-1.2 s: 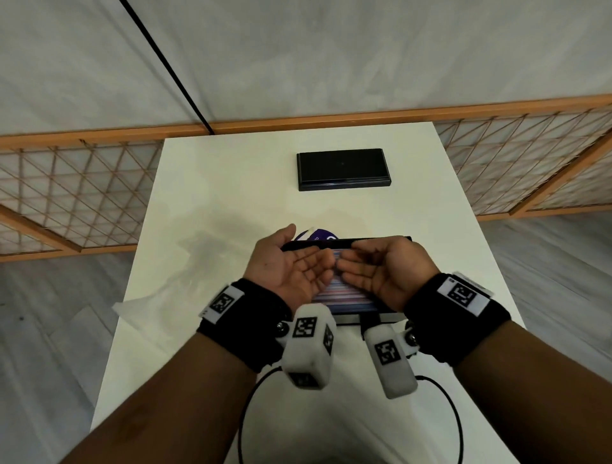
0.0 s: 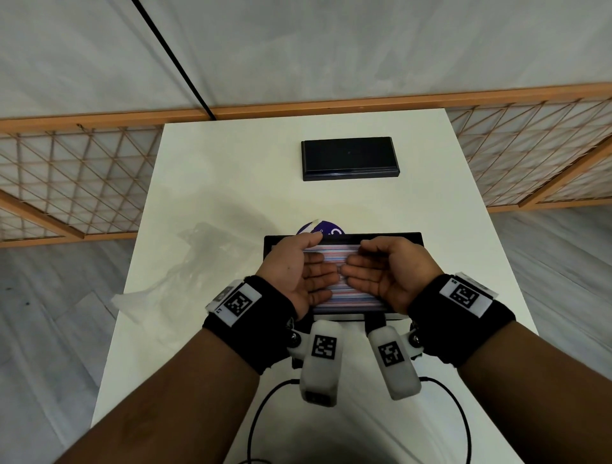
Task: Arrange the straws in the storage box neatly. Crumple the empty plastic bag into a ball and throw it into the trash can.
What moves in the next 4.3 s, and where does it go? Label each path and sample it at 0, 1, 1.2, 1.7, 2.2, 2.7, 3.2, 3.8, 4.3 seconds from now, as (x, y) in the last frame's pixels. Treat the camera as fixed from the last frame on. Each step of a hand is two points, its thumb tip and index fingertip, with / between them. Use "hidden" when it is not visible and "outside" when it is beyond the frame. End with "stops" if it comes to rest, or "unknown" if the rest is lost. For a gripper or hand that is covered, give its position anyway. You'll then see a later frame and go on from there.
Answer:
translucent plastic bag: (188, 277) (212, 258) (220, 188) (335, 198) (238, 251) (249, 251) (297, 314) (130, 447) (43, 431)
left hand: (325, 237)/(334, 259) (242, 287)/(212, 274) (224, 219)/(214, 227) (312, 224)/(304, 197) (262, 233)/(274, 227) (269, 245)/(287, 239) (324, 327)/(303, 260) (185, 435)/(189, 338) (106, 429)/(88, 324)
right hand: (358, 247)/(355, 252) (373, 219)/(378, 226) (347, 231)/(340, 181) (347, 206)/(363, 206) (249, 278)/(268, 285) (261, 284)/(260, 286) (321, 362)/(292, 314) (114, 425)/(94, 417) (29, 446)/(40, 433)

